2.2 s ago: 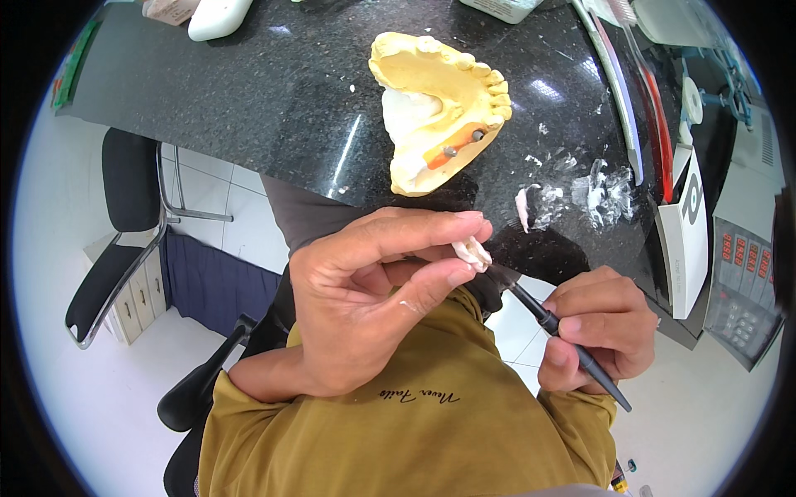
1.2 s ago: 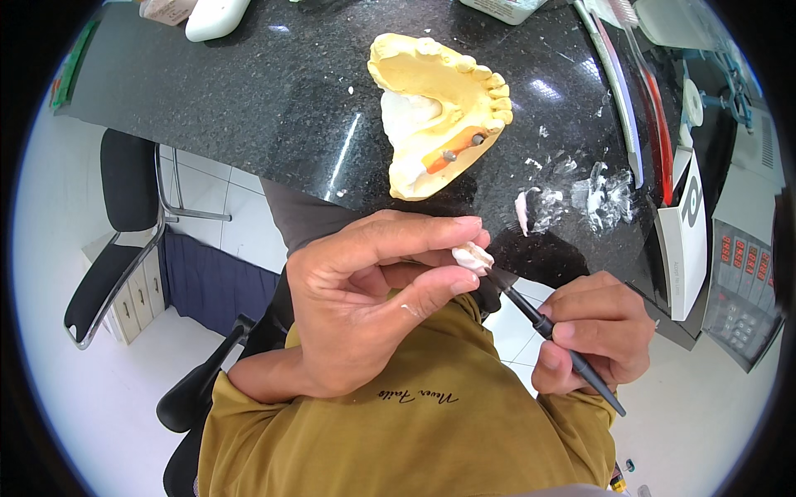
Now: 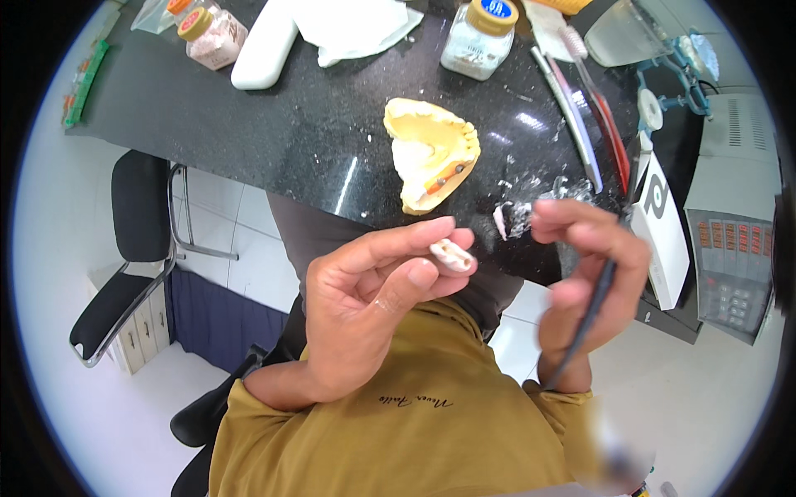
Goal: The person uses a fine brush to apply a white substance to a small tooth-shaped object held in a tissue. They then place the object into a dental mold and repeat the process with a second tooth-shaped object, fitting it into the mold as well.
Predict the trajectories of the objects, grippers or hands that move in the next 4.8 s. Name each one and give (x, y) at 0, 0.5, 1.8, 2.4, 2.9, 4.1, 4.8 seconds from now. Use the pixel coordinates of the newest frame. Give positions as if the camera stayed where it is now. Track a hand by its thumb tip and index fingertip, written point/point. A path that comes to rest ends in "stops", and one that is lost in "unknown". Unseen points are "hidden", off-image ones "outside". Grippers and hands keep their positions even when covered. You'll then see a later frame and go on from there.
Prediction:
small white dental bridge: (450, 255) (330, 149) (292, 118) (293, 116) (321, 124) (596, 121) (641, 124)
black fine brush: (593, 308) (566, 92) hidden hidden hidden (546, 50) (546, 50)
yellow dental mold: (430, 152) (430, 152) (430, 152) (430, 152) (430, 152) (430, 152) (450, 159)
white tissue: (354, 25) (354, 25) (315, 75) (330, 67) (346, 49) stops
left hand: (422, 261)/(442, 219) (283, 158)/(325, 126) (248, 127)/(303, 109) (258, 129)/(303, 109) (303, 143)/(310, 102) (435, 256)/(452, 94) (395, 61)/(513, 141)
right hand: (538, 286)/(585, 224) (576, 142)/(578, 107) (329, 88)/(331, 88) (344, 56)/(334, 53) (417, 39)/(391, 74) (622, 104)/(565, 71) (661, 137)/(654, 79)

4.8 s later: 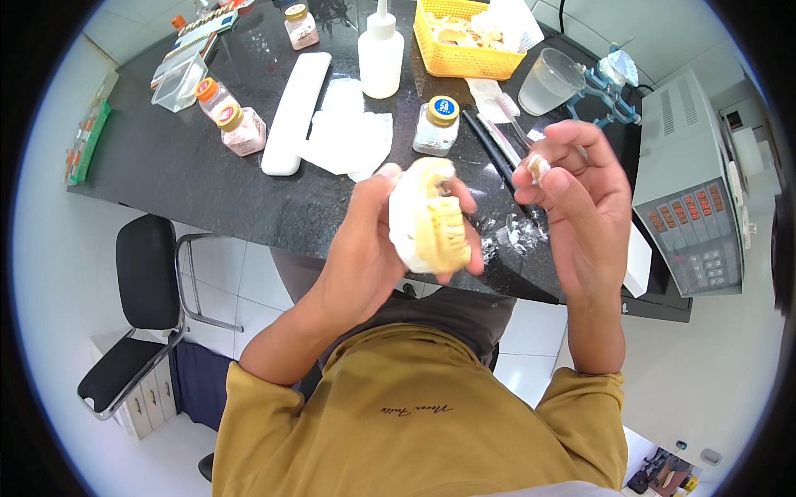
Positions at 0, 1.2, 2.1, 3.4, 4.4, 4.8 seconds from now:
small white dental bridge: (537, 168) (493, 166) (493, 160) (488, 178) (502, 183) (504, 186)
yellow dental mold: (429, 217) (469, 235) (478, 227) (469, 229) (484, 200) (484, 201)
left hand: (392, 164)/(464, 199) (450, 173)/(528, 226) (450, 168)/(528, 208) (443, 164)/(522, 208) (458, 202)/(483, 184) (460, 205)/(478, 186)
right hand: (547, 172)/(546, 133) (510, 170)/(503, 125) (508, 162)/(502, 123) (520, 167)/(513, 113) (496, 262)/(509, 169) (490, 258)/(508, 172)

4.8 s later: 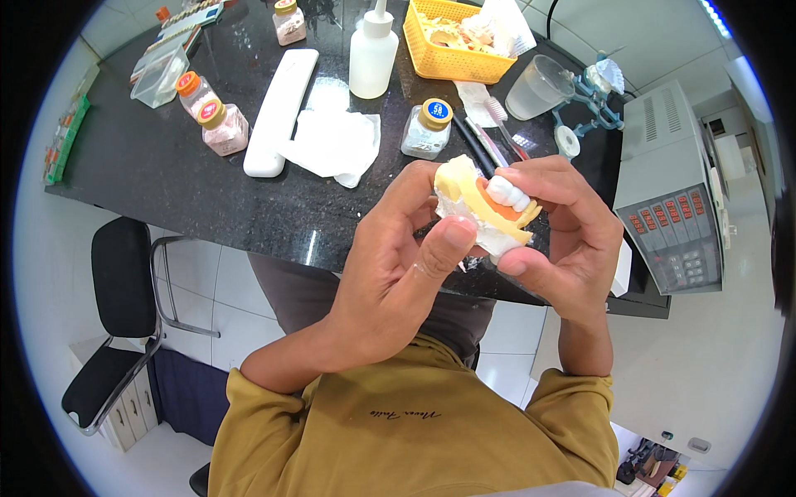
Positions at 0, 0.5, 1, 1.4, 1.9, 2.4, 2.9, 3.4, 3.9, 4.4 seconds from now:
small white dental bridge: (507, 194) (507, 183) (502, 184) (499, 183) (495, 187) (490, 185) stops
yellow dental mold: (485, 209) (484, 198) (483, 209) (479, 207) (473, 208) (469, 206) (466, 206) (465, 210) (471, 211) (473, 209)
left hand: (468, 214)/(479, 193) (470, 205)/(481, 182) (474, 217)/(473, 190) (470, 217)/(466, 189) (476, 232)/(461, 191) (477, 232)/(460, 186) (471, 228)/(454, 190) (471, 233)/(453, 190) (477, 235)/(460, 187) (478, 235)/(461, 190)
right hand: (490, 265)/(511, 180) (499, 248)/(514, 161) (506, 250)/(502, 175) (503, 250)/(498, 174) (554, 157)/(505, 164) (519, 172)/(497, 161) (504, 170)/(486, 159) (508, 182)/(498, 182) (504, 185)/(497, 172) (505, 180)/(498, 167)

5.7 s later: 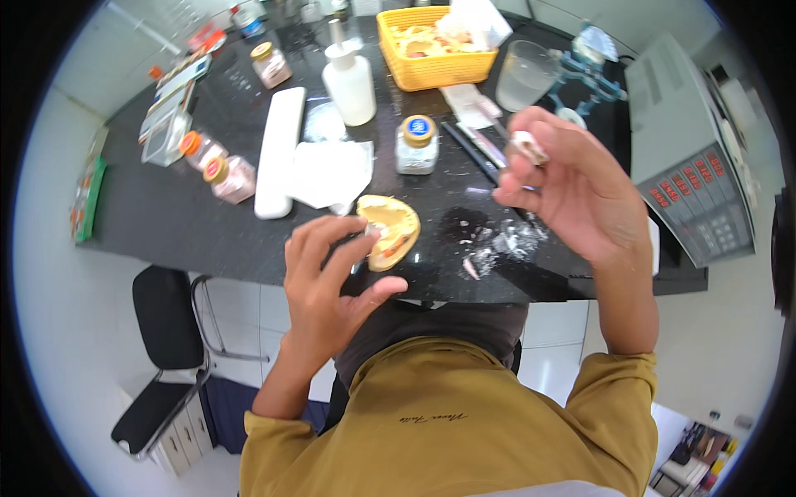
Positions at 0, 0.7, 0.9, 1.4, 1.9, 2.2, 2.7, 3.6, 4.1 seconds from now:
small white dental bridge: (529, 147) (487, 178) (436, 235) (422, 283) (425, 285) (422, 272) (425, 272) (440, 276) (433, 276)
black fine brush: (479, 160) (479, 160) (479, 160) (479, 160) (479, 160) (479, 160) (479, 160) (590, 115) (626, 91)
white tissue: (328, 174) (342, 190) (385, 246) (409, 300) (426, 305) (421, 286) (430, 278) (444, 290) (446, 287)
left hand: (386, 264)/(370, 232) (336, 167)/(325, 162) (385, 216)/(359, 177) (400, 278)/(424, 258) (401, 286)/(432, 270) (404, 282)/(424, 260) (412, 283)/(423, 258) (444, 291)/(445, 269) (410, 279)/(435, 262)
right hand: (552, 127)/(516, 133) (500, 160)/(486, 155) (450, 225)/(444, 193) (447, 277)/(445, 264) (452, 273)/(436, 264) (473, 206)/(459, 198) (522, 168)/(525, 163) (613, 92)/(604, 93) (631, 77)/(619, 62)

